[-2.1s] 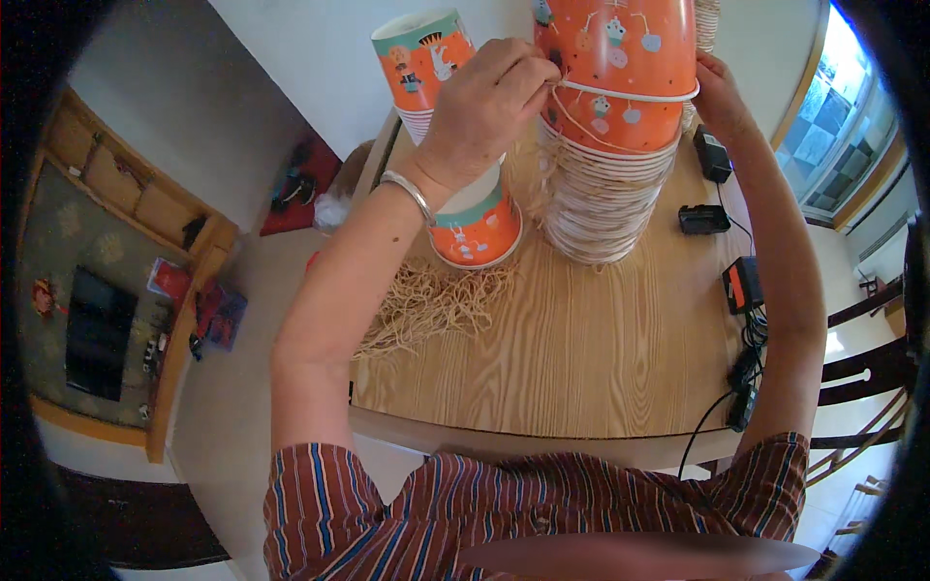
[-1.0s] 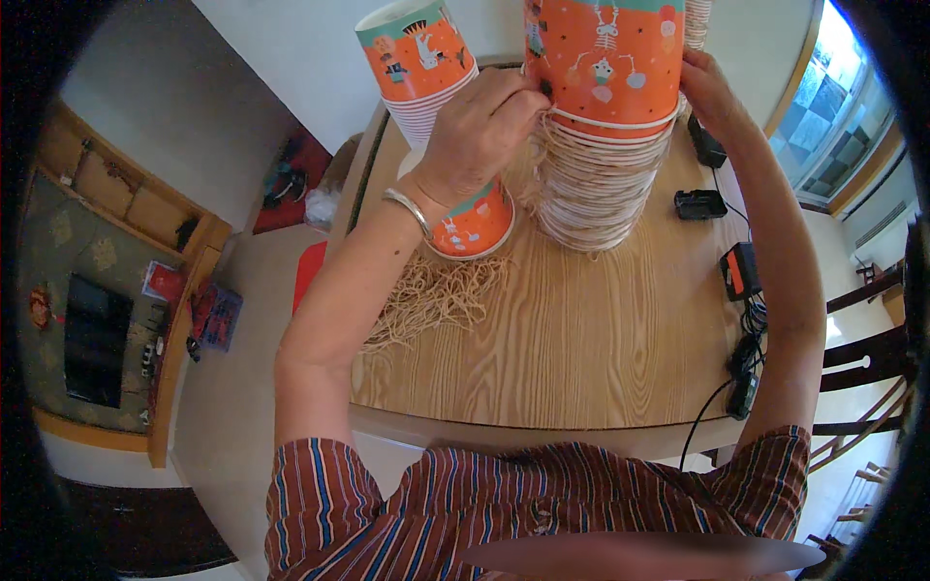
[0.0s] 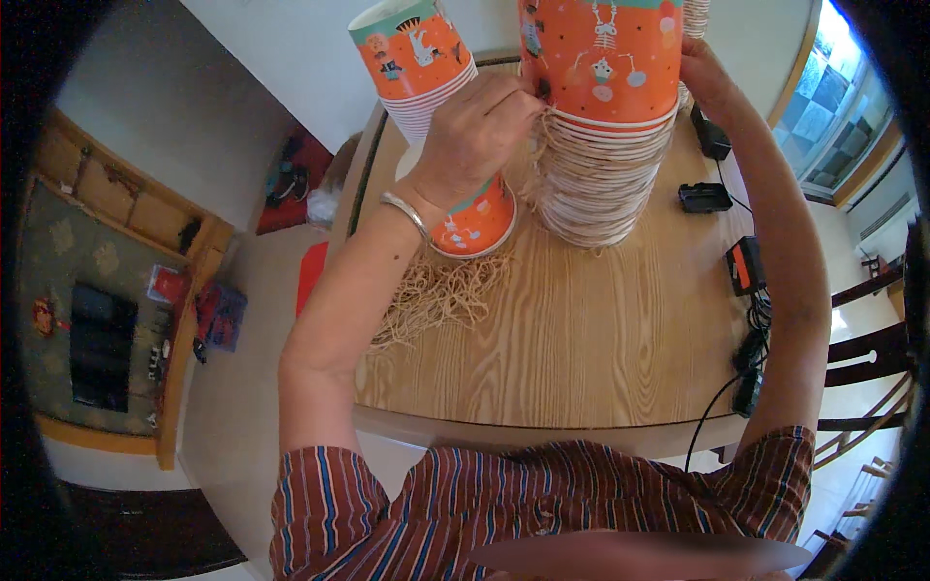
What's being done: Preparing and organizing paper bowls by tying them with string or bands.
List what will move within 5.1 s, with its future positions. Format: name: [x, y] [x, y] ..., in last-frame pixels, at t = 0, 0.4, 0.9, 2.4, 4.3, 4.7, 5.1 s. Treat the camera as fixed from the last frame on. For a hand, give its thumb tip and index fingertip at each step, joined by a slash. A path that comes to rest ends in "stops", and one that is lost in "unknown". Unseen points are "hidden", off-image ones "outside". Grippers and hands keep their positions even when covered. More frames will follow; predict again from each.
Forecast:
orange Halloween paper bucket with twine handle: [603, 58] [602, 56] [586, 128] stops
orange Halloween paper bucket with white interior: [471, 211] [471, 211] [458, 200] [436, 180] [433, 265] [555, 310] [553, 351]
left hand: [529, 118]/[532, 106] [521, 124]/[532, 112] [464, 182]/[428, 129] [421, 173]/[381, 124] [317, 250]/[383, 217] [378, 263]/[398, 262] [379, 331]/[382, 321]
right hand: [654, 54]/[635, 45] [651, 57]/[632, 51] [717, 139]/[701, 185] [487, 209]/[475, 215] [494, 354]/[466, 338] [526, 401]/[519, 391] [533, 423]/[518, 407]

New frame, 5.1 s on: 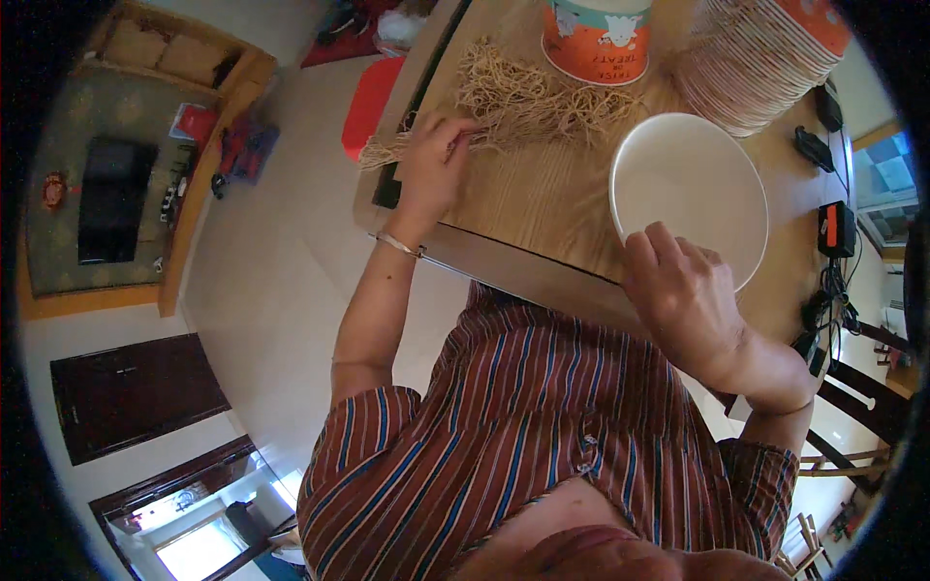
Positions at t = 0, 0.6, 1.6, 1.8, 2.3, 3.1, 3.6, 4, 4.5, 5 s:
orange Halloween paper bucket with white interior: [689, 200] [677, 208] [671, 218] stops
piece of tan twine: hidden hidden [687, 63] [688, 62] [669, 71] [641, 83] [631, 78] [633, 85] stops
left hand: [463, 135]/[468, 125] [482, 126]/[494, 116] [649, 83]/[662, 70] [649, 93]/[665, 76] [642, 96]/[648, 81] [634, 74]/[608, 107] [607, 53]/[594, 84] outside/[547, 34] [633, 65]/[614, 101] [621, 72]/[622, 85]
right hand: [647, 276]/[642, 250] [620, 300]/[651, 274] [693, 69]/[657, 82] [696, 71]/[662, 75] [693, 62]/[674, 66] [639, 115]/[639, 93] [650, 102]/[656, 102] [654, 105]/[658, 107] [649, 101]/[650, 79] [652, 101]/[658, 87]

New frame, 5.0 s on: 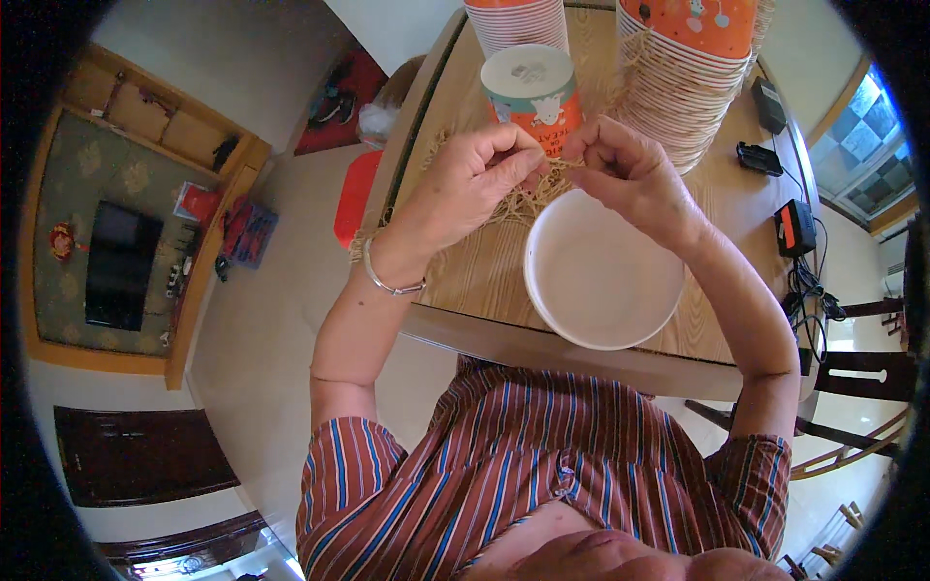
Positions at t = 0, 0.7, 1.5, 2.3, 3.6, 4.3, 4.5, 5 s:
piece of tan twine: [557, 163] [558, 159] [573, 174] [587, 197] [584, 213] [582, 217] [586, 214] [581, 224]
left hand: [538, 159]/[543, 168] [538, 159]/[542, 165] [551, 183]/[554, 179] [581, 193]/[572, 221] [564, 221]/[572, 215] [566, 221]/[567, 210] [564, 212]/[564, 207] [533, 189]/[532, 182]
right hand: [568, 176]/[572, 162] [574, 168]/[581, 170] [596, 176]/[596, 194] [604, 196]/[603, 227] [603, 219]/[601, 229] [592, 231]/[590, 234] [592, 231]/[593, 229] [598, 231]/[606, 238]

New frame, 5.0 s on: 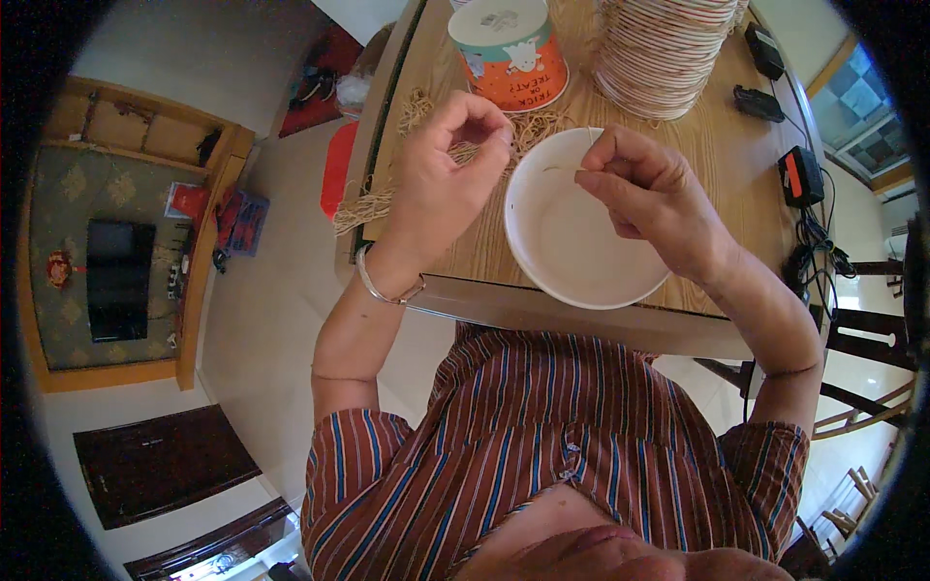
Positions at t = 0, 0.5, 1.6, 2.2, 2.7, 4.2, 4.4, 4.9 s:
piece of tan twine: [564, 170] [570, 168] [574, 166] [565, 170] [561, 174] [549, 163] [544, 159] [597, 128]
left hand: [508, 136]/[506, 129] [553, 164]/[553, 172] [536, 160]/[535, 164] [535, 183]/[541, 175] [541, 179]/[540, 176] [512, 153]/[511, 148] [487, 139]/[486, 132] [467, 135]/[467, 132]
right hand: [583, 177]/[593, 184] [582, 178]/[590, 185] [582, 169]/[588, 171] [587, 172]/[588, 199] [571, 175]/[560, 129] [585, 212]/[569, 183] [588, 221]/[574, 185] [726, 143]/[725, 174]

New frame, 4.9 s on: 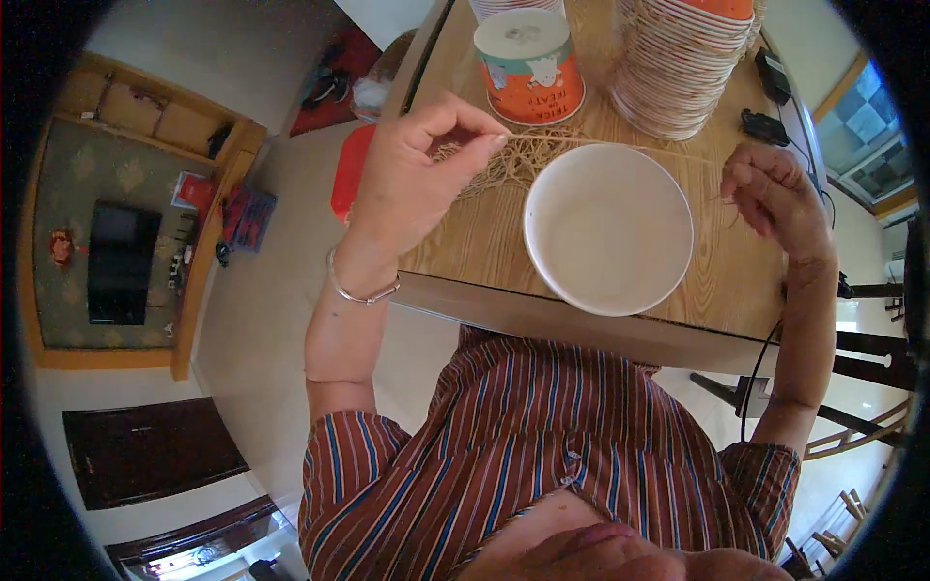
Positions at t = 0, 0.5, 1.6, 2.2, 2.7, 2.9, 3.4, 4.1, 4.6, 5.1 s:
piece of tan twine: [618, 144] [575, 167] [568, 169] [564, 181] [560, 178] [557, 184] [559, 205] [554, 235] [549, 229] [543, 226]
left hand: [495, 143]/[495, 139] [532, 171]/[530, 165] [498, 130]/[505, 143] [556, 171]/[545, 186] [548, 183]/[541, 182] [540, 187]/[538, 186] [539, 202]/[540, 190] [516, 231]/[523, 211] stops
right hand: [736, 164]/[734, 194] [715, 154]/[710, 136] [588, 181]/[585, 183] [582, 192]/[580, 198] [574, 190]/[574, 195] [571, 188]/[568, 194] [572, 203]/[567, 212] [562, 234]/[560, 240] [559, 229]/[557, 230] unknown

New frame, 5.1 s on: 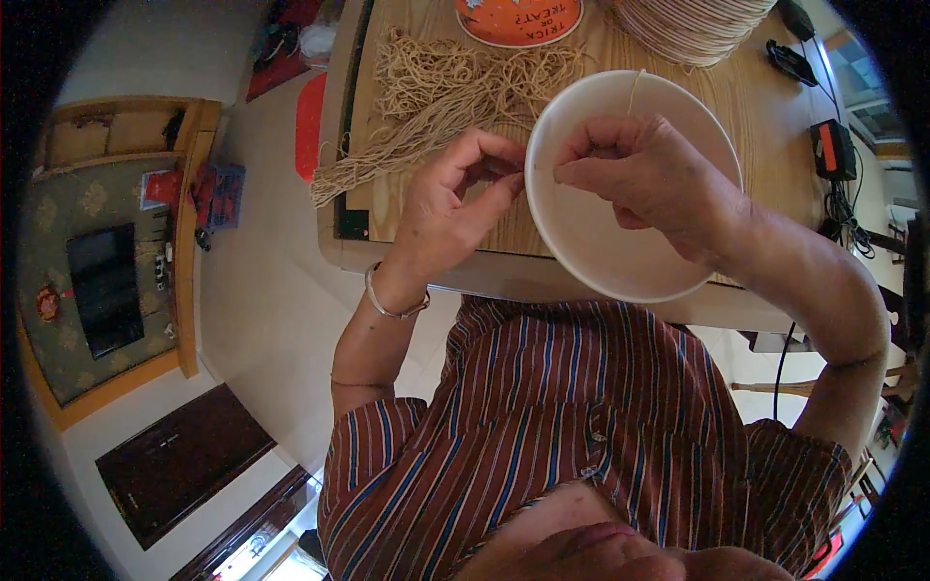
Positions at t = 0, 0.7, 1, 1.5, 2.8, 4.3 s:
orange Halloween paper bucket with white interior: [632, 186] [633, 186] [635, 187] [653, 155] stops
piece of tan twine: [550, 175] [537, 171] [530, 170] [511, 152] [582, 116] [582, 127]
left hand: [514, 180]/[519, 159] [514, 180]/[519, 161] [513, 179]/[517, 161] [473, 150]/[477, 144] [568, 113]/[576, 105] [582, 171]/[598, 154]

